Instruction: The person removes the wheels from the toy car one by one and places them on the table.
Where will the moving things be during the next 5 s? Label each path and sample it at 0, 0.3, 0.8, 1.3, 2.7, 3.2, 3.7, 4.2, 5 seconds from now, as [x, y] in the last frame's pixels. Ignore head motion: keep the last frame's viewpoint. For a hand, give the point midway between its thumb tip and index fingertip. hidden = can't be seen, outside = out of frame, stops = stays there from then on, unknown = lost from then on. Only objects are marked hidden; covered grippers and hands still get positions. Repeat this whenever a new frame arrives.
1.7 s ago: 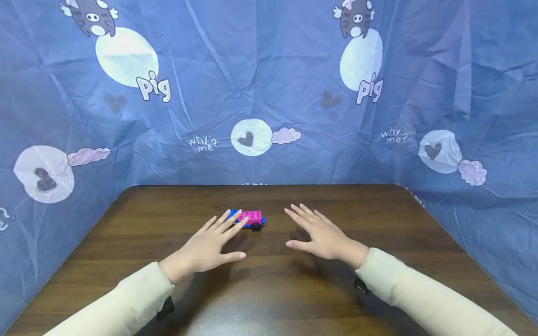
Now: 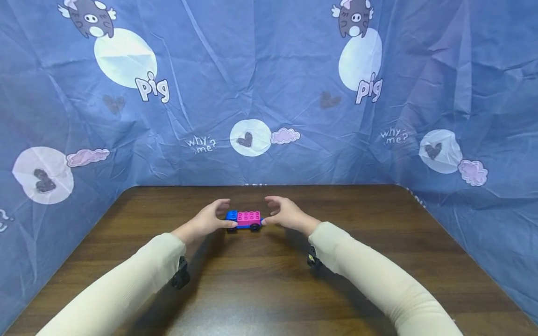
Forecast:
pink and blue toy car: [245, 219] [244, 219] [244, 219] [246, 219] [257, 206] [261, 209] [260, 213] [259, 219] [256, 217]
black toy wheel: [255, 227] [255, 227] [255, 228] [257, 226] [271, 214] [278, 211] [274, 213] [272, 215] [268, 214]
black toy wheel: [231, 230] [232, 229] [231, 229] [233, 227] [244, 217] [253, 224] [251, 233] [252, 238] [250, 237]
left hand: [233, 208] [233, 213] [233, 215] [234, 213] [243, 202] [252, 205] [263, 214] [262, 218] [258, 216]
right hand: [261, 207] [259, 212] [256, 215] [258, 214] [271, 200] [273, 196] [268, 200] [267, 202] [269, 216]

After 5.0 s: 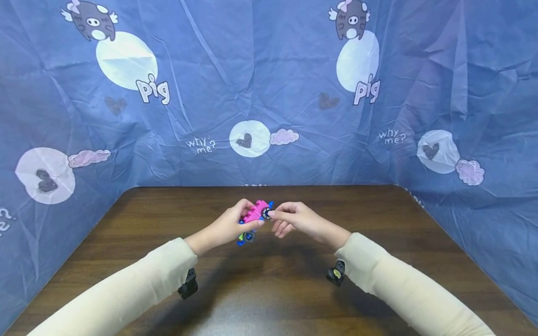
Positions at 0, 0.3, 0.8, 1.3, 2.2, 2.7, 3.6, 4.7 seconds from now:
pink and blue toy car: [255, 217] [255, 217] [254, 217] [252, 217] [252, 217] [249, 217] [242, 222] [243, 224]
black toy wheel: [266, 213] [268, 214] [267, 214] [264, 215] [264, 212] [267, 204] [274, 200] [271, 218]
black toy wheel: [249, 236] [251, 239] [250, 238] [247, 239] [249, 236] [244, 238] [237, 242] [237, 243]
left hand: [257, 215] [258, 217] [257, 216] [254, 216] [253, 215] [249, 215] [243, 218] [243, 221]
right hand: [268, 215] [264, 219] [263, 219] [260, 219] [264, 209] [268, 200] [274, 198] [273, 215]

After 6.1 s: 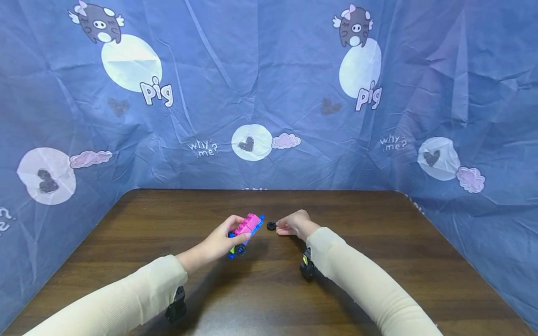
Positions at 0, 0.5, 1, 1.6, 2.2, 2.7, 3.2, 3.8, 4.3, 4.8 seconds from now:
pink and blue toy car: [246, 231] [246, 226] [244, 223] [252, 217] [257, 216] [257, 216] [256, 216] [254, 216] stops
black toy wheel: [240, 249] [239, 244] [240, 242] [248, 235] [253, 233] [253, 234] [252, 235] [251, 234] [251, 233] [255, 227]
left hand: [247, 225] [248, 221] [246, 218] [253, 214] [258, 214] [257, 215] [256, 214] [254, 214] stops
right hand: [275, 221] [274, 220] [274, 219] [263, 228] [253, 237] [251, 237] [250, 236] [249, 236] [249, 237] [253, 225]

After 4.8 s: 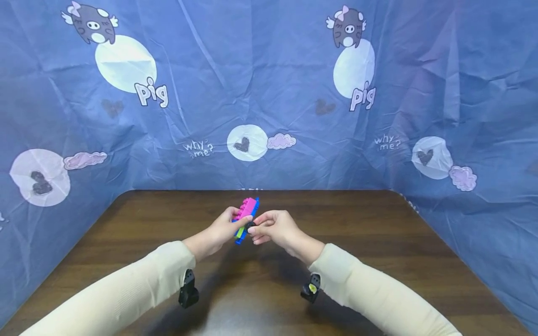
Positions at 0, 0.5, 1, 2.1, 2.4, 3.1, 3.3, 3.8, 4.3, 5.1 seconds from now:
black toy wheel: [250, 227] [256, 222] [266, 216] [283, 220] [284, 223] stops
left hand: [246, 214] [243, 216] [242, 217] [242, 219] [242, 219] [244, 218] [244, 218] [248, 220] [251, 217] [253, 224]
right hand: [249, 225] [258, 217] [267, 213] [282, 216] [285, 218] [283, 220] [283, 220] [286, 216] [273, 203] [259, 212]

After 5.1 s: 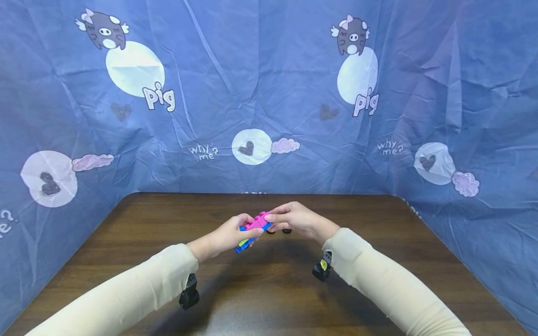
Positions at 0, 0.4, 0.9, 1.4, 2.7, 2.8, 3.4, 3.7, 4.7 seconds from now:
pink and blue toy car: [255, 228] [255, 227] [264, 207] [261, 206] [255, 216] [255, 217] [251, 216] [248, 218] [244, 233]
black toy wheel: hidden hidden hidden hidden hidden hidden [257, 200] [257, 202] [255, 222]
left hand: [258, 227] [257, 224] [249, 209] [248, 206] [249, 206] [250, 207] [245, 205] [244, 204] [248, 221]
right hand: [263, 215] [265, 213] [275, 202] [274, 207] [263, 216] [262, 216] [260, 216] [257, 218] [255, 229]

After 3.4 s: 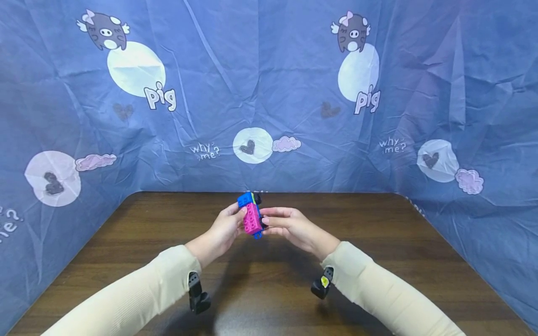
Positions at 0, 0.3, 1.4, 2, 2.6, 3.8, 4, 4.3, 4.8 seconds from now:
pink and blue toy car: [251, 215] [249, 217] [245, 231] [247, 232] [251, 228] stops
black toy wheel: [257, 199] [258, 201] [256, 220] [261, 222] [264, 218] [268, 212] [267, 212] [270, 208] [281, 206]
left hand: [246, 203] [245, 203] [249, 220] [251, 221] [254, 220] [254, 215] [254, 215] [252, 216] [250, 214]
right hand: [260, 215] [258, 216] [255, 227] [257, 225] [261, 221] [265, 210] [266, 209] [270, 204] [280, 202]

